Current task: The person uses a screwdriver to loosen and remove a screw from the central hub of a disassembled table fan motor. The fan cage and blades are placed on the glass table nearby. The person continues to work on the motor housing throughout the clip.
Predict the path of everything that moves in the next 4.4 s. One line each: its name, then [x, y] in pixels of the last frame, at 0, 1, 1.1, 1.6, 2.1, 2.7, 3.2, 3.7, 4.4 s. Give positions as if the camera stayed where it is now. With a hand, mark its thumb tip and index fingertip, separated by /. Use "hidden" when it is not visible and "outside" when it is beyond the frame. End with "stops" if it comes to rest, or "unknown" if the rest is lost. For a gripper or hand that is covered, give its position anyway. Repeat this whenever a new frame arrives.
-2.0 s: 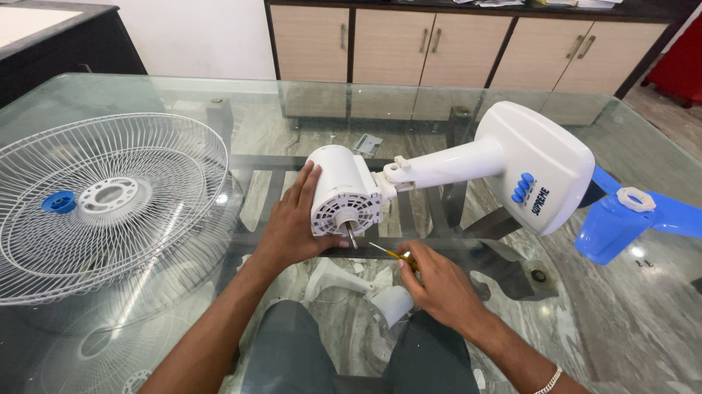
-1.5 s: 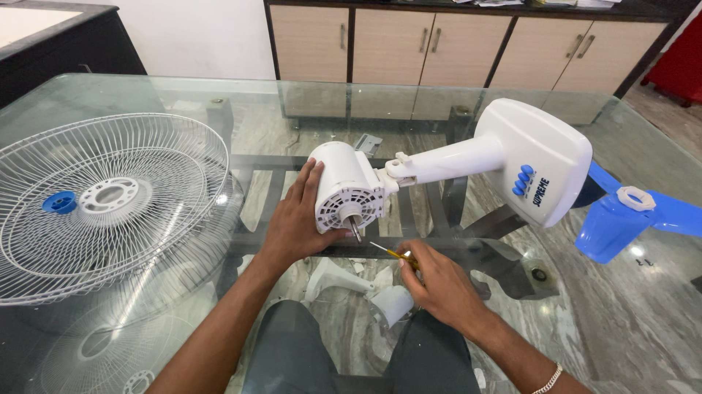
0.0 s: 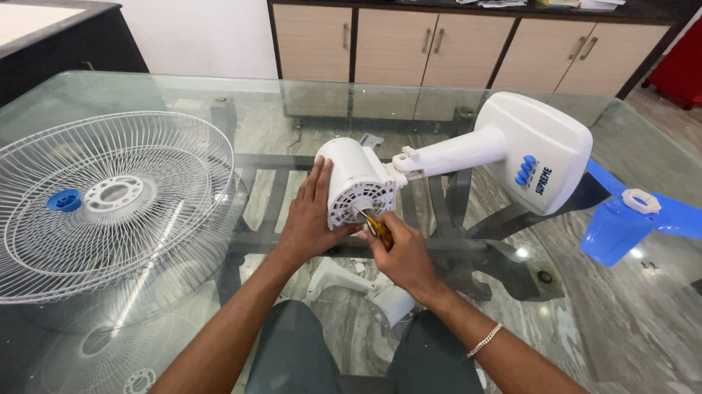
yellow screwdriver: [374, 224] [374, 199] [374, 192] [382, 206] [373, 227] [386, 228] [375, 228] [375, 225] [379, 224]
left hand: [356, 231]/[326, 162] [362, 224]/[339, 157] [363, 223]/[335, 153] [361, 211]/[332, 147] [363, 215]/[335, 152] [360, 213]/[335, 153] [360, 215]/[339, 157] stops
right hand: [361, 233]/[374, 227] [362, 198]/[377, 211] [362, 192]/[378, 206] [380, 214]/[378, 213] [381, 244]/[382, 221] [377, 237]/[387, 222] [367, 239]/[375, 219] [365, 239]/[373, 215] [368, 233]/[374, 210]

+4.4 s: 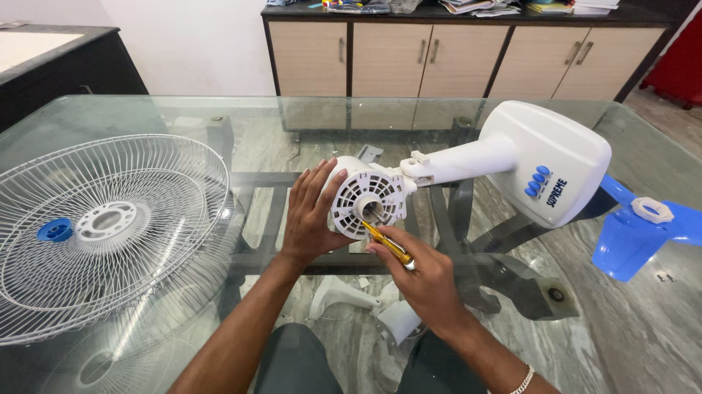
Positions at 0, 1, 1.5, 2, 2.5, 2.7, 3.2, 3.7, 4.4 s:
yellow screwdriver: [384, 241] [376, 234] [369, 232] [362, 226] [360, 220] [366, 228] [373, 229] [368, 230] [356, 219]
right hand: [373, 251]/[379, 226] [362, 237]/[368, 239] [361, 240]/[376, 240] [359, 243]/[381, 244] [378, 238]/[377, 227] [360, 239]/[378, 235] [369, 231]/[377, 242] [362, 241]/[383, 244] [382, 235]/[382, 227]

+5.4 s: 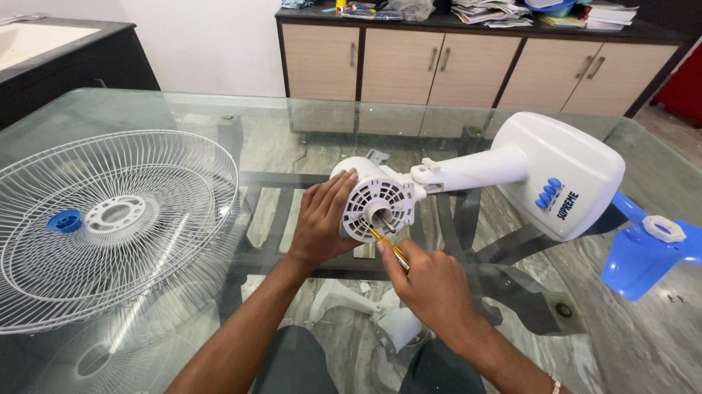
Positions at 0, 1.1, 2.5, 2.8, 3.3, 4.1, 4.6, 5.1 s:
yellow screwdriver: [385, 244] [389, 242] [371, 231] [381, 242] [388, 234] [383, 238] [384, 240] [389, 239]
right hand: [382, 250]/[400, 263] [385, 248]/[402, 265] [391, 252]/[390, 247] [379, 253]/[398, 254] [384, 238]/[401, 256] [379, 242]/[396, 253] [382, 254]/[402, 249] [396, 248]/[408, 259]

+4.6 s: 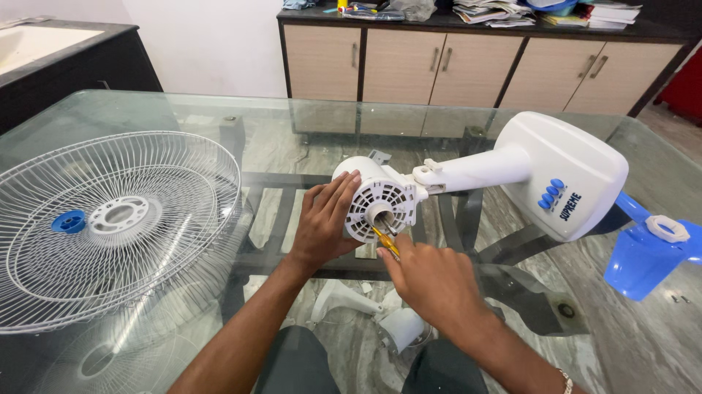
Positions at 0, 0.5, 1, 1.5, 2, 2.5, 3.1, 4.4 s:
yellow screwdriver: [385, 241] [390, 240] [388, 243] [387, 244] [389, 241] [380, 247] [376, 243] [401, 249]
right hand: [384, 254]/[403, 250] [398, 248]/[409, 260] [387, 251]/[398, 252] [387, 253]/[397, 263] [389, 245]/[398, 261] [380, 250]/[385, 257] [375, 247]/[381, 246] [394, 261]/[404, 238]

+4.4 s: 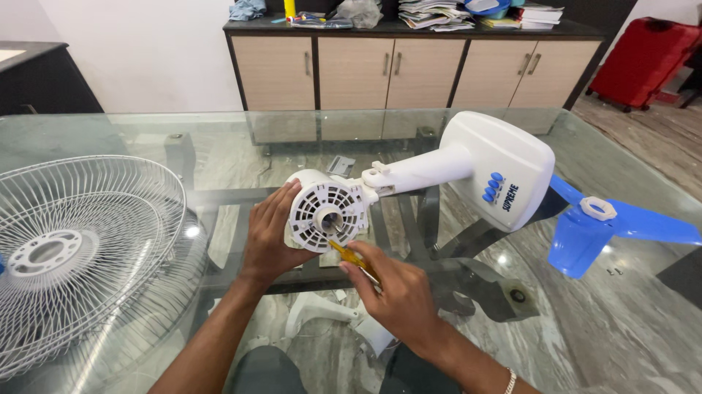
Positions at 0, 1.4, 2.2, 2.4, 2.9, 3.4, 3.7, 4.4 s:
yellow screwdriver: [350, 256] [335, 251] [328, 244] [326, 243] [322, 246] [338, 251] [339, 250] [329, 243]
right hand: [345, 269]/[352, 244] [326, 250]/[337, 269] [326, 247]/[344, 266] [323, 249]/[344, 262] [320, 259]/[339, 264] [336, 254]/[344, 265] stops

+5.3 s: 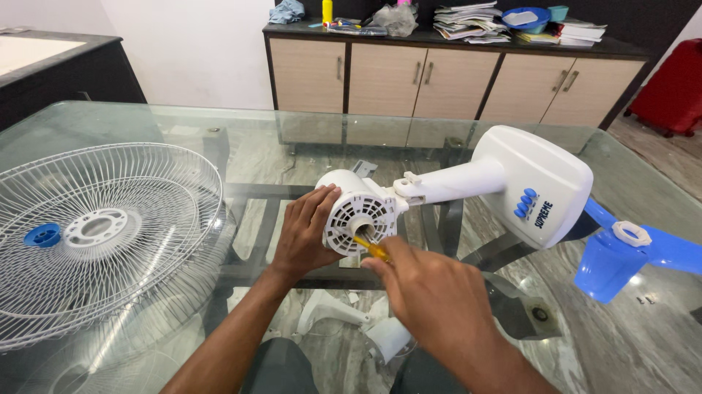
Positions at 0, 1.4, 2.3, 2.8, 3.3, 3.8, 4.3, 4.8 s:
white table fan body: [450, 182] [427, 164] stops
yellow screwdriver: [373, 250] [395, 236] [386, 245] [384, 246] [368, 244] [389, 240] [381, 249] [383, 249]
right hand: [375, 272]/[391, 259] [380, 251]/[405, 225] [384, 252]/[386, 240] [378, 254]/[378, 240] [382, 267]/[371, 243] [386, 247]/[391, 232] [380, 249]/[378, 250] [379, 254]/[377, 247]

